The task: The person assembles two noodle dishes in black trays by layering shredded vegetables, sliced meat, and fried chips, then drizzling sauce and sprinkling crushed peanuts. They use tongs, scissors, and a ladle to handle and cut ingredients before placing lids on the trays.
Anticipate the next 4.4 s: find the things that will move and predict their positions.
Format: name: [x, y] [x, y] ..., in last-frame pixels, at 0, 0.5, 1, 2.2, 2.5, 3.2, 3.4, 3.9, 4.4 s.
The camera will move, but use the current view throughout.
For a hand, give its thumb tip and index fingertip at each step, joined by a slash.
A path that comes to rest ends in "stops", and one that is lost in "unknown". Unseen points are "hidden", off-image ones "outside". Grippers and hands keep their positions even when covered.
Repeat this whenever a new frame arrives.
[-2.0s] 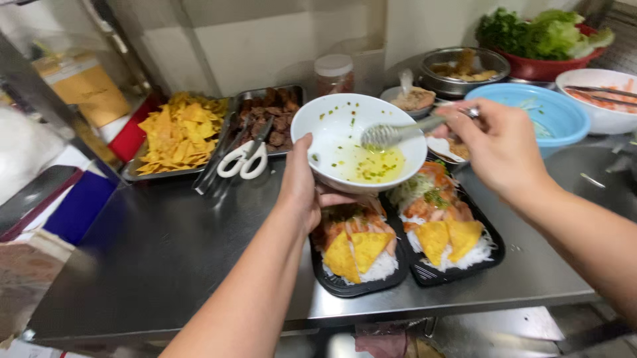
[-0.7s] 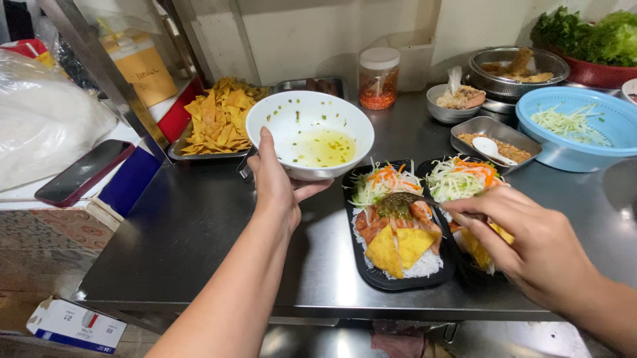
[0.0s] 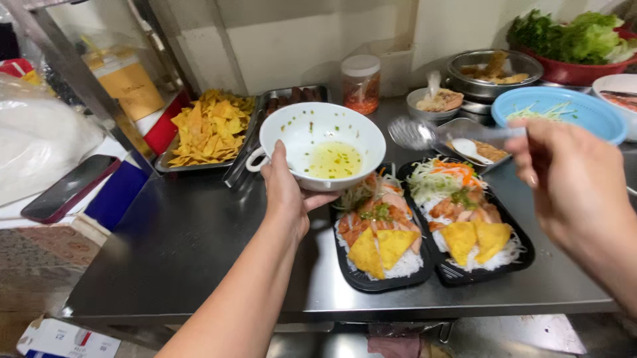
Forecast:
white bowl of scallion oil: [322, 144] [491, 140] [595, 196] [579, 189] stops
perforated metal spoon: [448, 133] [584, 197] stops
white soup spoon: [470, 150] [470, 150] [470, 150] [480, 137] [483, 145] [489, 141] [480, 136] [471, 167] [481, 129]
left hand: [280, 140]/[285, 155] [428, 133]/[453, 147] [518, 176]/[533, 195] [322, 220]/[326, 230] [325, 220]/[326, 227] [316, 225]/[324, 232] [317, 226]/[323, 229] stops
right hand: [526, 126]/[509, 127] [560, 124]/[537, 151] outside/[613, 220] [505, 134]/[509, 132] [511, 140]/[516, 145] [513, 142]/[516, 148] [511, 139]/[509, 147] [502, 146]/[500, 149] [516, 130]/[513, 135]

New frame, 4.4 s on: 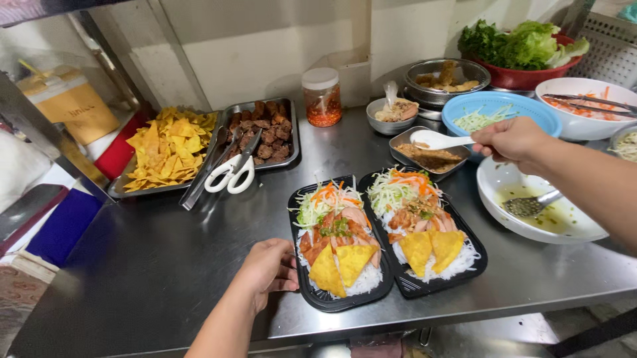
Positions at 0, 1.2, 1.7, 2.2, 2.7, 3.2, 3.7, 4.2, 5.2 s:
white soup spoon: [440, 140] [348, 200] [427, 143] [426, 161] stops
black tray of noodles: [339, 244] [339, 244] [339, 244] [332, 247] [293, 215] [290, 222] stops
black tray of noodles: [422, 230] [422, 230] [422, 230] [417, 229] [366, 198] [345, 185] stops
blistered fried chip: hidden hidden hidden hidden hidden hidden hidden [146, 147] [283, 226]
yellow fried chip: hidden hidden hidden hidden hidden hidden hidden [165, 158] [389, 189]
left hand: [291, 247]/[296, 255] [292, 247]/[295, 254] [295, 254]/[297, 255] [290, 257]/[290, 257] [259, 227]/[262, 227] [154, 167]/[155, 160] [166, 172]/[162, 159] [155, 145]/[145, 141] [279, 215]/[264, 203]
right hand: [473, 138]/[470, 143] [376, 187]/[372, 182] [452, 141]/[452, 147] [464, 229]/[465, 231] [410, 201]/[409, 200] [228, 144]/[238, 146] [182, 176]/[199, 174] [180, 158]/[190, 160] [414, 200]/[417, 200]

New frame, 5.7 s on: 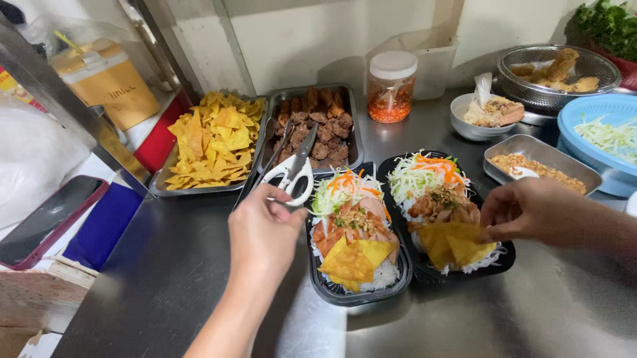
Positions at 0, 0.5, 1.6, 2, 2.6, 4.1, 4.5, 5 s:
yellow fried chip: [461, 242] [477, 250] stops
clear plastic lid: hidden hidden hidden hidden hidden outside [353, 180] [481, 205]
clear plastic lid: hidden hidden hidden hidden hidden [77, 46] [367, 179] [474, 200]
left hand: [303, 211]/[288, 203] [247, 176]/[235, 187] [306, 117]/[303, 105] [259, 206]/[256, 192] [105, 259]/[128, 186] outside/[42, 68] [317, 178]/[360, 183] [455, 194]/[488, 227]
right hand: [482, 238]/[490, 228] [462, 179]/[468, 162] [419, 94]/[386, 42] [383, 176]/[351, 140] [364, 136]/[336, 100] [100, 30]/[161, 68] [415, 146]/[407, 143] [530, 157]/[491, 192]

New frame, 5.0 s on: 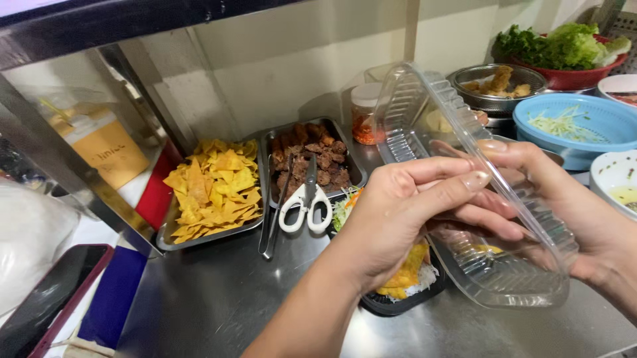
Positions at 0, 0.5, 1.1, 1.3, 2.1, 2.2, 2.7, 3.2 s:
black tray of noodles: [396, 264] [396, 264] [396, 264] [396, 264] [396, 264] [396, 264] [374, 242] [381, 257]
clear plastic lid: [478, 184] [402, 157] [493, 188] [457, 210] [454, 233] stops
clear plastic lid: [468, 184] [394, 156] [346, 134] [357, 145] [392, 141] [400, 134] [448, 175] [452, 197]
left hand: [466, 176]/[490, 195] [394, 138]/[404, 146] [337, 140]/[345, 146] [345, 143]/[353, 146] [379, 144]/[388, 152] [387, 145]/[402, 155] [353, 265]/[359, 276] [371, 295]/[357, 292]
right hand: [492, 149]/[471, 179] [401, 126]/[397, 155] [459, 174]/[483, 138] [426, 202]/[452, 158] [432, 144]/[452, 103] [409, 164]/[426, 114] [431, 182]/[470, 140] [453, 207]/[473, 165]

